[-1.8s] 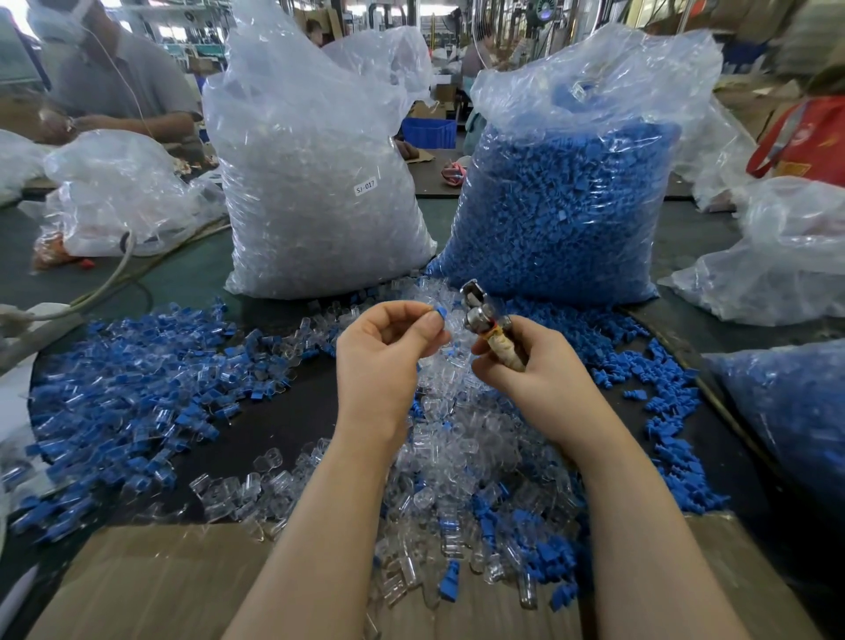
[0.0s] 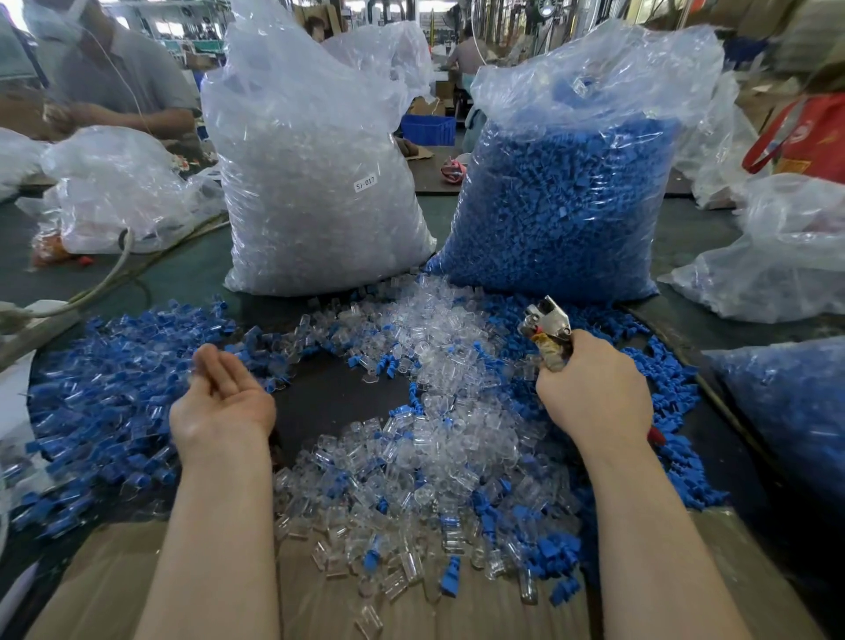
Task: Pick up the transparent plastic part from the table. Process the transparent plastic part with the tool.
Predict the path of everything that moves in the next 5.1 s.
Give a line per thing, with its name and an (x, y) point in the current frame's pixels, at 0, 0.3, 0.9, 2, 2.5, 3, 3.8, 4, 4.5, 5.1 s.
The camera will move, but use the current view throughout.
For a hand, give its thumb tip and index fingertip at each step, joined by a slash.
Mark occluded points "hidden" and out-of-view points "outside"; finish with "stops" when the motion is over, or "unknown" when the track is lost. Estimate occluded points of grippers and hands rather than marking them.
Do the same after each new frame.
metal pliers with taped handle: (549, 340) (529, 358) (530, 352) (531, 317) (522, 315) (520, 309) (509, 308) (507, 307) (507, 316) (482, 336)
small clear plastic part with blue insert: hidden hidden hidden hidden hidden (446, 329) (473, 331) (472, 329) (454, 319) (448, 309)
right hand: (552, 356)/(564, 367) (530, 377)/(541, 386) (533, 371)/(543, 374) (506, 335)/(507, 324) (497, 339)/(494, 324) (491, 332)/(490, 323) (482, 332)/(489, 323) (482, 332)/(487, 324) (478, 338)/(484, 333) (461, 361)/(461, 351)

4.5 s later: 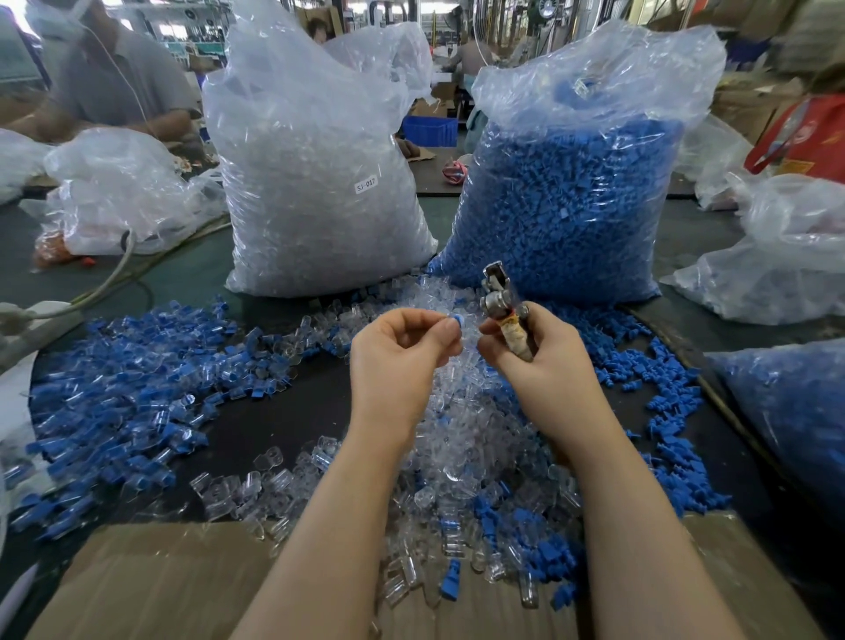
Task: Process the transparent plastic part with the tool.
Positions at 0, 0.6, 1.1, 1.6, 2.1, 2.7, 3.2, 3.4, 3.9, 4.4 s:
metal pliers with taped handle: (507, 318) (482, 337) (485, 339) (484, 339) (530, 341) (517, 369) (516, 367) (527, 352) (518, 371) (515, 376)
left hand: (453, 324)/(449, 323) (440, 314)/(440, 313) (445, 314)/(445, 312) (445, 315)/(445, 312) (216, 355)/(224, 340) (376, 346)/(370, 342) (425, 400)/(423, 387) (424, 400)/(422, 393) (415, 379)/(418, 386) (412, 379)/(413, 365)
right hand: (478, 339)/(484, 335) (461, 363)/(461, 353) (477, 366)/(467, 363) (472, 364)/(471, 361) (529, 362)/(541, 373) (522, 390)/(537, 390) (520, 385)/(535, 387) (527, 372)/(544, 374) (524, 395)/(536, 396) (532, 399)/(539, 396)

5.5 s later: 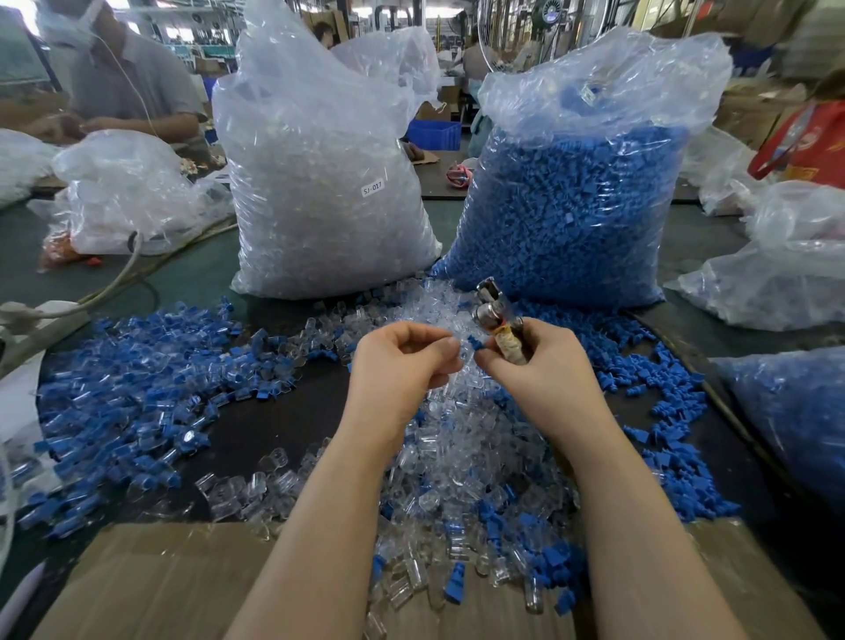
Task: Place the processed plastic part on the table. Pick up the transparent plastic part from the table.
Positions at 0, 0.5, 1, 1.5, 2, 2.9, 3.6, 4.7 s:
metal pliers with taped handle: (502, 327) (498, 320) (502, 316) (498, 327) (486, 343) (516, 337) (530, 373) (535, 328)
small clear plastic part with blue insert: (461, 343) (469, 335) (474, 329) (453, 319) (455, 316) (311, 320) hidden hidden
left hand: (456, 342)/(449, 339) (460, 339)/(456, 336) (467, 335)/(468, 323) (448, 325)/(446, 318) (446, 321)/(446, 313) (317, 326)/(316, 323) (368, 343)/(369, 340) (414, 327)/(421, 310)
right hand: (474, 349)/(487, 354) (471, 337)/(484, 342) (472, 333)/(486, 335) (477, 351)/(479, 351) (469, 369)/(477, 361) (512, 357)/(524, 368) (535, 396)/(549, 394) (516, 341)/(531, 346)

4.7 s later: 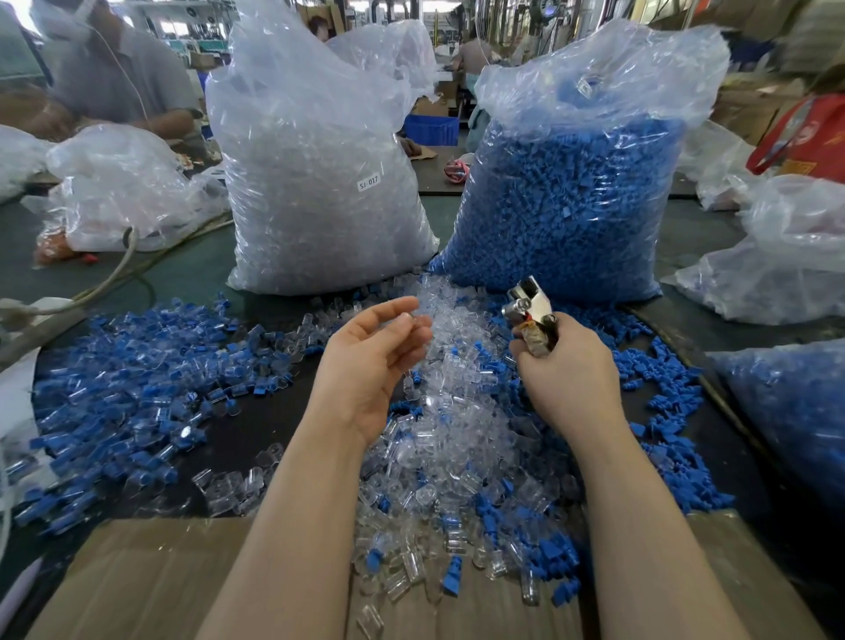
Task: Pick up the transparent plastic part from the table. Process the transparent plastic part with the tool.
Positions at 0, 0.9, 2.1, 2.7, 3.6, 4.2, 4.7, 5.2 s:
metal pliers with taped handle: (531, 322) (534, 307) (518, 305) (506, 307) (494, 335) (493, 333) (556, 345) (524, 369)
small clear plastic part with blue insert: hidden (451, 319) (474, 321) (470, 314) (462, 309) (412, 298) hidden hidden
left hand: (410, 321)/(417, 305) (448, 316)/(449, 317) (470, 324)/(464, 314) (466, 315)/(462, 319) (451, 313)/(454, 314) (405, 307)/(408, 303) (199, 379)/(209, 350) (406, 369)/(406, 358)
right hand: (512, 336)/(527, 340) (497, 330)/(501, 321) (479, 311)/(485, 312) (478, 322)/(474, 323) (477, 363)/(466, 355) (482, 354)/(485, 356) (557, 377)/(571, 379) (532, 393)/(546, 388)

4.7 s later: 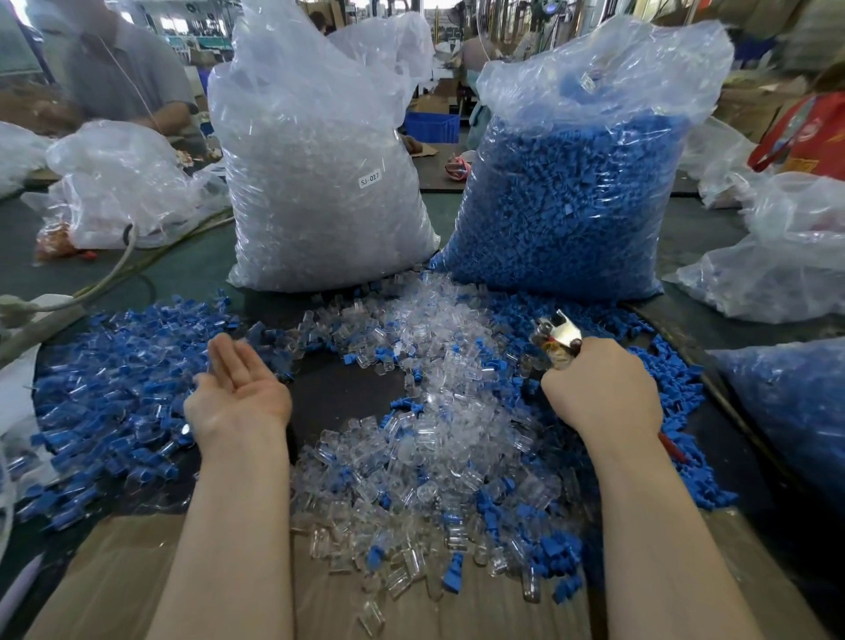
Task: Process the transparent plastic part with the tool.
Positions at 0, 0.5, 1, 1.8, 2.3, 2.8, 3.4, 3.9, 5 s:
metal pliers with taped handle: (557, 343) (525, 367) (528, 346) (523, 305) (528, 301) (515, 304) (509, 324) (494, 333) (504, 334)
small clear plastic part with blue insert: hidden hidden hidden (455, 322) (475, 310) (474, 309) (460, 303) (465, 307) hidden
left hand: (199, 377)/(209, 347) (407, 367)/(407, 356) (403, 382)/(411, 372) (455, 323)/(448, 318) (472, 314)/(465, 308) (474, 315)/(471, 303) (456, 310)/(455, 302) (461, 316)/(462, 307) (237, 350)/(241, 339)
right hand: (559, 375)/(572, 377) (534, 391)/(548, 387) (514, 373)/(533, 367) (485, 318)/(495, 323) (485, 308)/(496, 312) (478, 317)/(490, 319) (484, 340)/(492, 345) (475, 354)/(481, 354) (492, 349)/(501, 357)

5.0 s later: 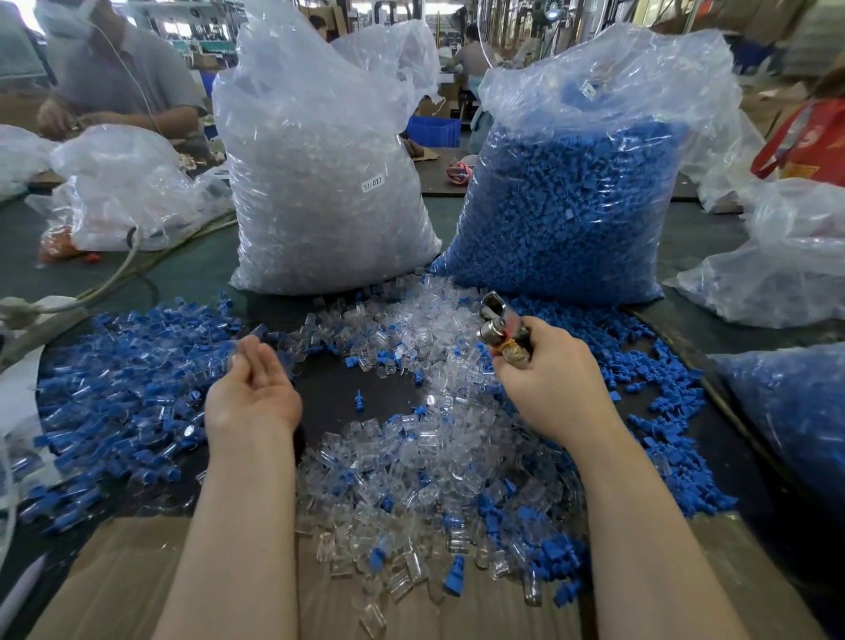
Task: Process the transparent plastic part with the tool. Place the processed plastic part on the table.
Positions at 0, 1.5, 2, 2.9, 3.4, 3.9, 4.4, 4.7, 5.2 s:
metal pliers with taped handle: (506, 337) (563, 351) (517, 345) (538, 337) (521, 358) (529, 298) (524, 296) (518, 292) (520, 289)
small clear plastic part with blue insert: hidden hidden hidden (449, 368) (439, 341) (468, 333) (485, 345) (480, 333) (473, 335)
left hand: (240, 352)/(244, 341) (396, 384)/(379, 359) (423, 385)/(428, 350) (450, 365)/(451, 364) (441, 337)/(434, 340) (466, 325)/(472, 342) (489, 347)/(492, 337) (482, 334)/(476, 334) (452, 345)/(475, 327)
right hand: (494, 352)/(503, 360) (571, 392)/(604, 386) (517, 379)/(526, 382) (540, 369)/(546, 380) (534, 385)/(550, 393) (491, 332)/(506, 336) (483, 327)/(497, 337) (480, 324)/(480, 335) (486, 329)/(478, 327)

